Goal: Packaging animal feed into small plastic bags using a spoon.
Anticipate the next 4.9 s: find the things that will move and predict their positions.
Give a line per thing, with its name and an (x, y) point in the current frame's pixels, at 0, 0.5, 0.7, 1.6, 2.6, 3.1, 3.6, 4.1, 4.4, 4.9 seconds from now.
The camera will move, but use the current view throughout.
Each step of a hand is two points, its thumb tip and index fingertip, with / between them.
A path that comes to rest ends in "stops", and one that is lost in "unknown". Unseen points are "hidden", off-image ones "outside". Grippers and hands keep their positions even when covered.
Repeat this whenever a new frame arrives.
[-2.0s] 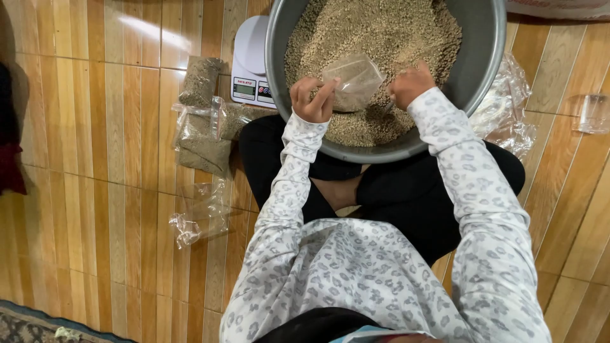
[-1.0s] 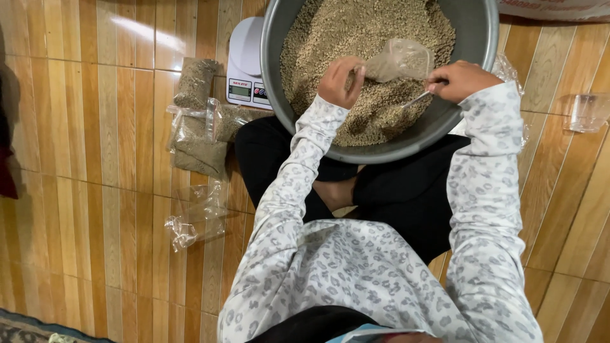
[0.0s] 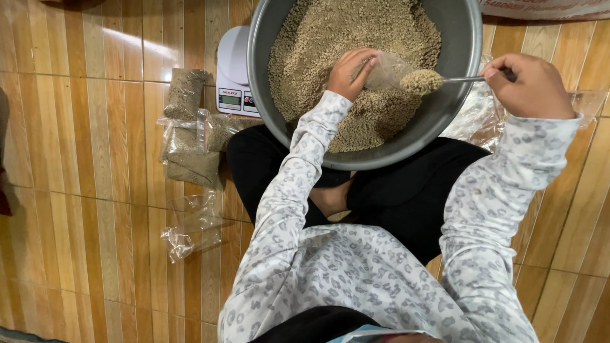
small clear plastic zip bag: (389, 72) (390, 65) (382, 61) (376, 47) (379, 51) (381, 59) (383, 56) (381, 47) stops
long metal spoon: (456, 80) (421, 67) (401, 56) (375, 90) (393, 95) (457, 55) (429, 55) (378, 60) (446, 31) (410, 70)
left hand: (375, 60)/(377, 50) (372, 57)/(375, 51) (359, 48)/(364, 46) (349, 49)/(352, 43) (357, 51)/(356, 47) (364, 58)/(361, 54) (366, 60)/(367, 52) (359, 55)/(361, 45) (353, 51)/(353, 43) (356, 53)/(356, 50)
right hand: (490, 73)/(489, 74) (448, 68)/(439, 65) (417, 55)/(416, 37) (390, 90)/(385, 84) (418, 91)/(404, 88) (504, 51)/(487, 51) (468, 49)/(453, 51) (378, 67)/(377, 56) (482, 44)/(473, 42) (420, 50)/(418, 55)

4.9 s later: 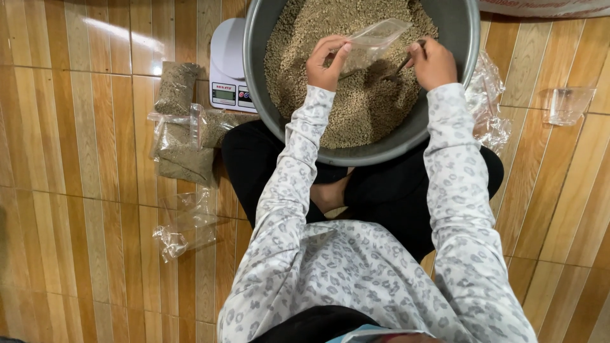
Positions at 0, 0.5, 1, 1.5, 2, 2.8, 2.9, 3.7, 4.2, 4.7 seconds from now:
long metal spoon: (403, 65) (390, 88) (430, 56) (443, 28) (385, 44) (413, 61) (401, 73) (391, 89) (443, 41) (459, 29)
left hand: (349, 47)/(349, 44) (351, 48)/(350, 43) (352, 48)/(352, 41) (356, 52)/(355, 43) (347, 47)/(347, 39) (350, 48)/(350, 40) (349, 48)/(349, 41) (345, 49)/(343, 44) (349, 52)/(347, 52) (354, 58)/(352, 57)
right hand: (413, 45)/(411, 50) (397, 58)/(394, 70) (470, 16)/(457, 29) (495, 10)/(477, 14) (393, 50)/(392, 50) (433, 31)/(433, 47) (411, 48)/(411, 60) (401, 59)/(401, 73) (494, 11)/(476, 20) (525, 9)/(503, 15)

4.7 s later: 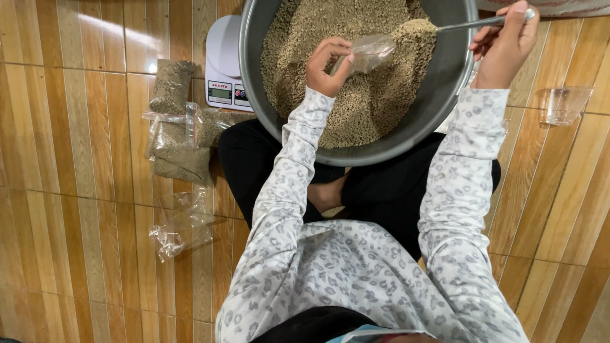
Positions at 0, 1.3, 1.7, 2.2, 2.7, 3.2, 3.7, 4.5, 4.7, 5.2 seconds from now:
small clear plastic zip bag: (370, 53) (368, 42) (373, 37) (368, 38) stops
long metal spoon: (459, 27) (381, 46) (398, 33) (392, 41) (389, 71) (373, 88) (387, 77) (428, 24) (410, 19) (428, 49)
left hand: (352, 56)/(350, 55) (345, 47)/(347, 40) (353, 49)/(352, 44) (350, 50)/(349, 45) stops
right hand: (526, 6)/(504, 13) (385, 41)/(388, 42) (408, 41)/(405, 40) (422, 44)/(413, 42) (406, 53)/(400, 56) (383, 64)/(377, 78) (402, 49)/(395, 62) (484, 8)/(464, 12) (452, 16)/(439, 11) (474, 15)/(463, 27)

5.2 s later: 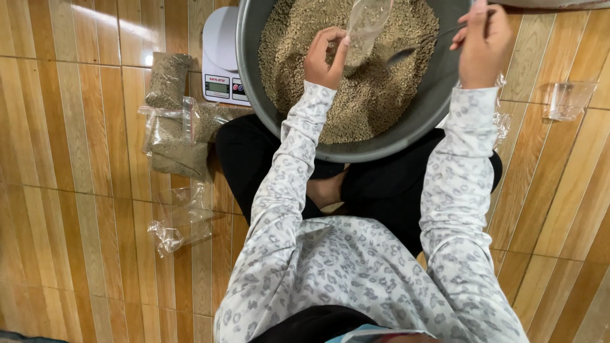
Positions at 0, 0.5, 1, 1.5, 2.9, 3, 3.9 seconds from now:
long metal spoon: (431, 39) (375, 90) (371, 92) (416, 46) (404, 60) (393, 67) (386, 84)
right hand: (479, 4)/(467, 16) (380, 57)/(383, 74) (374, 62)/(374, 81) (469, 2)/(451, 19) (415, 31)/(415, 44) (401, 45)/(401, 54) (394, 47)/(393, 67)

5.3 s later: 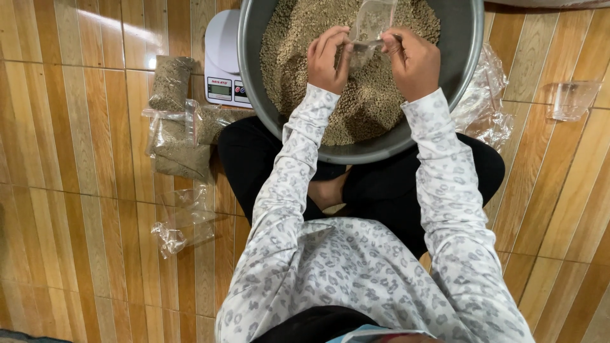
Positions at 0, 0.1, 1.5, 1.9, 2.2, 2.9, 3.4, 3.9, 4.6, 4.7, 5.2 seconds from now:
small clear plastic zip bag: (372, 31) (371, 33) (371, 44) (371, 37) (369, 37) (373, 44) (376, 57) stops
long metal spoon: (376, 44) (377, 40) (385, 41) (486, 13) (457, 32) (409, 52) (418, 47) (420, 81) (379, 99) (382, 93) (435, 60)
right hand: (386, 34)/(384, 33) (385, 35)/(388, 33) (402, 35)/(395, 34) (508, 32)/(495, 20) (446, 26)/(433, 30) (393, 44)/(389, 41) (402, 43)/(401, 41) (425, 66)/(424, 67) (386, 83)/(381, 87) (391, 76)/(384, 79) (483, 28)/(476, 25)

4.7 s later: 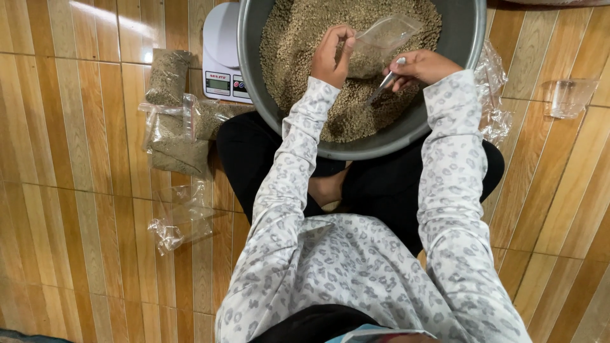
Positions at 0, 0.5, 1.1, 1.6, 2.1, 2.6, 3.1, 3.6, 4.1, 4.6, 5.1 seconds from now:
long metal spoon: (383, 87) (439, 53) (440, 25) (391, 45) (387, 51) (456, 56) (376, 87) (364, 95) (389, 80) (454, 29) (405, 40)
right hand: (393, 69)/(385, 72) (488, 19)/(481, 17) (488, 2)/outside (397, 29)/(399, 31) (403, 27)/(401, 27) (506, 15)/(493, 22) (389, 66)/(387, 71) (374, 73)/(368, 79) (417, 44)/(406, 45) (523, 12)/(511, 4) (440, 20)/(429, 16)

